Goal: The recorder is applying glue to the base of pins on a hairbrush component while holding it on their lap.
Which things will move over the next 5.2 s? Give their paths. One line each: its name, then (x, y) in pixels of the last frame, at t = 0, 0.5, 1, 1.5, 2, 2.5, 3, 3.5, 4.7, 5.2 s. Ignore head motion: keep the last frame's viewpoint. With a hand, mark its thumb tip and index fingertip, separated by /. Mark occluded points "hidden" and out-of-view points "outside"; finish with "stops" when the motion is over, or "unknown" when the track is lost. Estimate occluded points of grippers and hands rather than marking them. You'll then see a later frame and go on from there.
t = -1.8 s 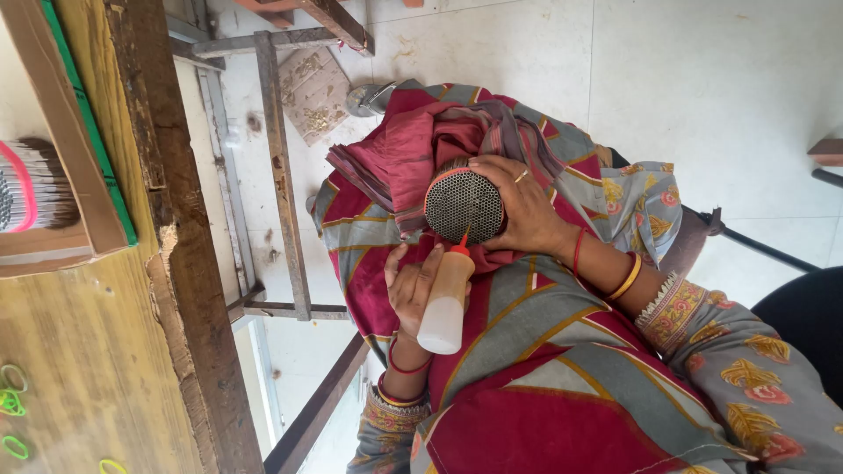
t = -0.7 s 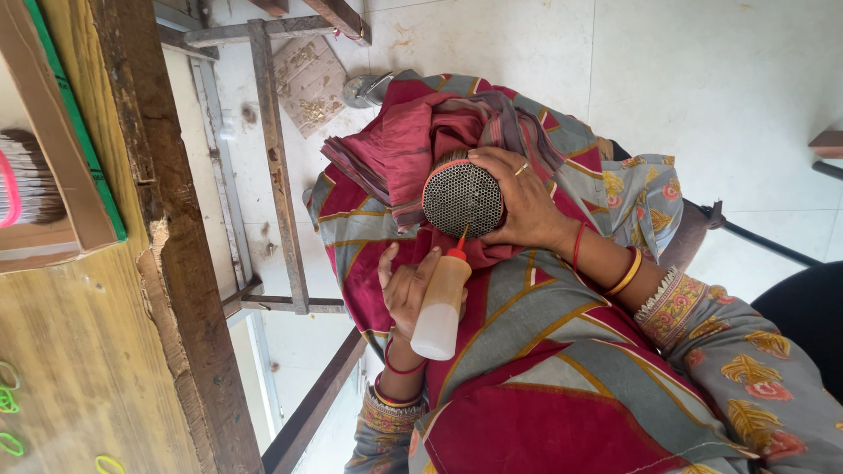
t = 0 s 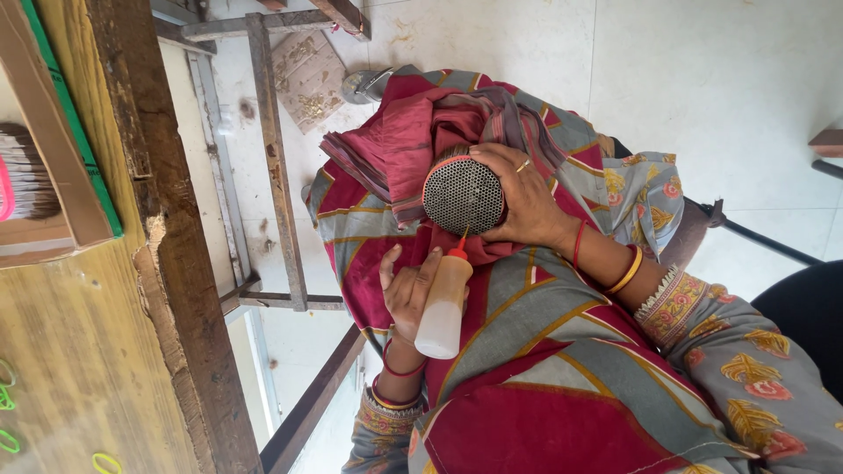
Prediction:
translucent glue bottle with red nozzle: (444, 304) (443, 305) (442, 306) (441, 307) (455, 283) (450, 283) (452, 282) (446, 290) (435, 266) (449, 254)
left hand: (468, 280)/(435, 247) (466, 281)/(433, 249) (467, 284)/(434, 250) (465, 284)/(434, 253) (484, 257)/(445, 225) (474, 255)/(440, 227) (476, 254)/(442, 224) (470, 264)/(440, 232) (460, 239)/(428, 211) (470, 223)/(441, 200)

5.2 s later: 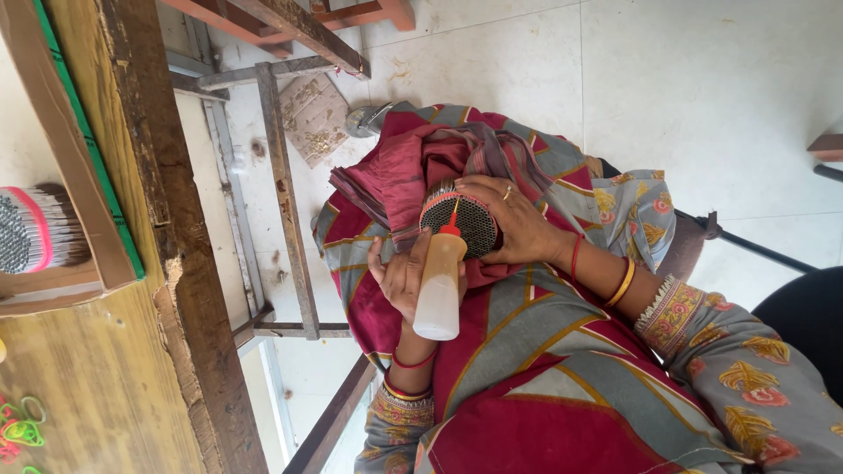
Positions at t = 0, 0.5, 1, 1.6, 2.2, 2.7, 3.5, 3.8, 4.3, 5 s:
translucent glue bottle with red nozzle: (441, 282) (442, 284) (442, 284) (439, 290) (442, 293) (442, 293) (441, 299) stops
left hand: (460, 252)/(431, 232) (460, 255)/(428, 233) (461, 253)/(426, 233) (463, 264)/(429, 239) (464, 267)/(430, 242) (464, 268)/(428, 243) (463, 273)/(429, 249) stops

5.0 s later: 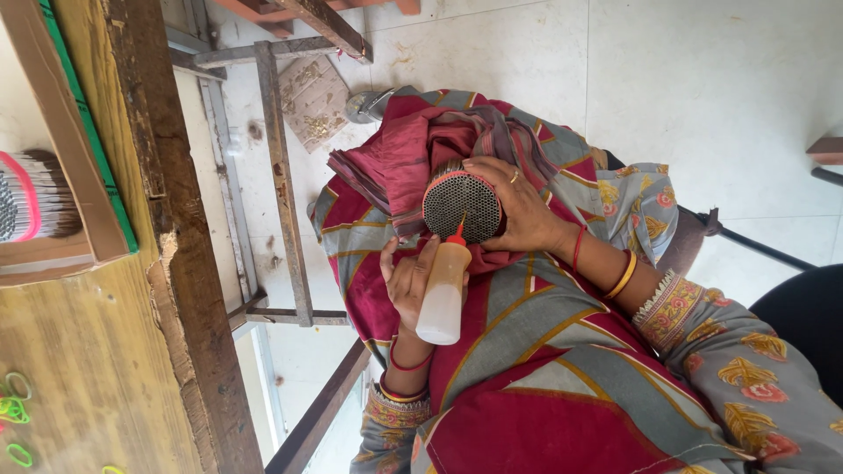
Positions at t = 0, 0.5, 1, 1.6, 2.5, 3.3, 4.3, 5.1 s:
translucent glue bottle with red nozzle: (445, 290) (444, 292) (442, 298) (443, 299) (442, 304) (442, 306) stops
left hand: (468, 264)/(434, 238) (466, 267)/(433, 238) (467, 274)/(431, 243) (467, 276)/(434, 244) (468, 282)/(435, 250) stops

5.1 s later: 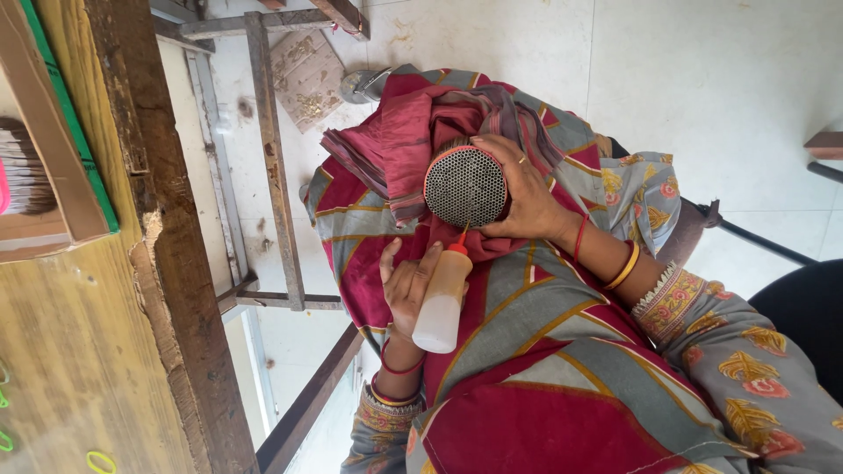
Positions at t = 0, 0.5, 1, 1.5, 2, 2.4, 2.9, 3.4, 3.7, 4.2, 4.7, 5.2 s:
translucent glue bottle with red nozzle: (443, 299) (440, 305) (448, 292) (452, 293) (426, 271) (437, 256) (441, 258) stops
left hand: (468, 276)/(436, 241) (466, 283)/(435, 247) (471, 269)/(437, 235) (474, 268)/(443, 234) (455, 247)/(422, 216) (463, 227)/(433, 206) stops

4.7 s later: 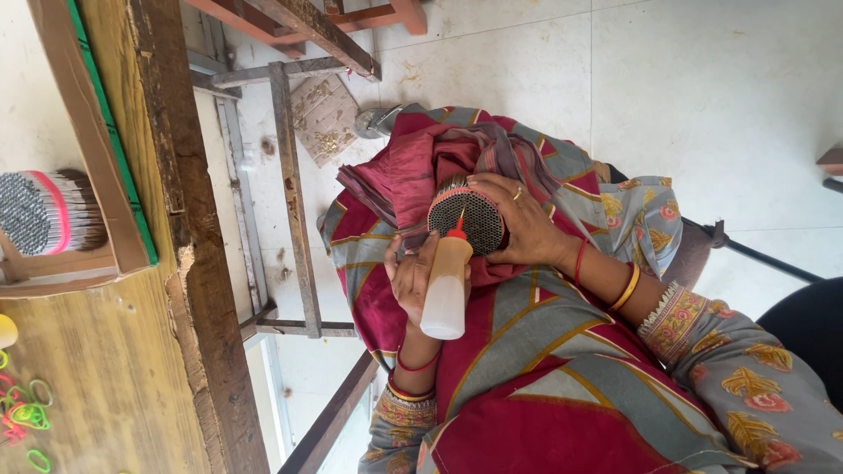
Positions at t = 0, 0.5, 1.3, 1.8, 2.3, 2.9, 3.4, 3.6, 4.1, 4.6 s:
translucent glue bottle with red nozzle: (447, 284) (447, 287) (445, 293) (446, 294) (446, 296) (445, 298) stops
left hand: (467, 256)/(433, 233) (465, 259)/(433, 236) (467, 268)/(434, 243) (466, 269)/(434, 245) (466, 270)/(433, 245) (470, 275)/(436, 248) stops

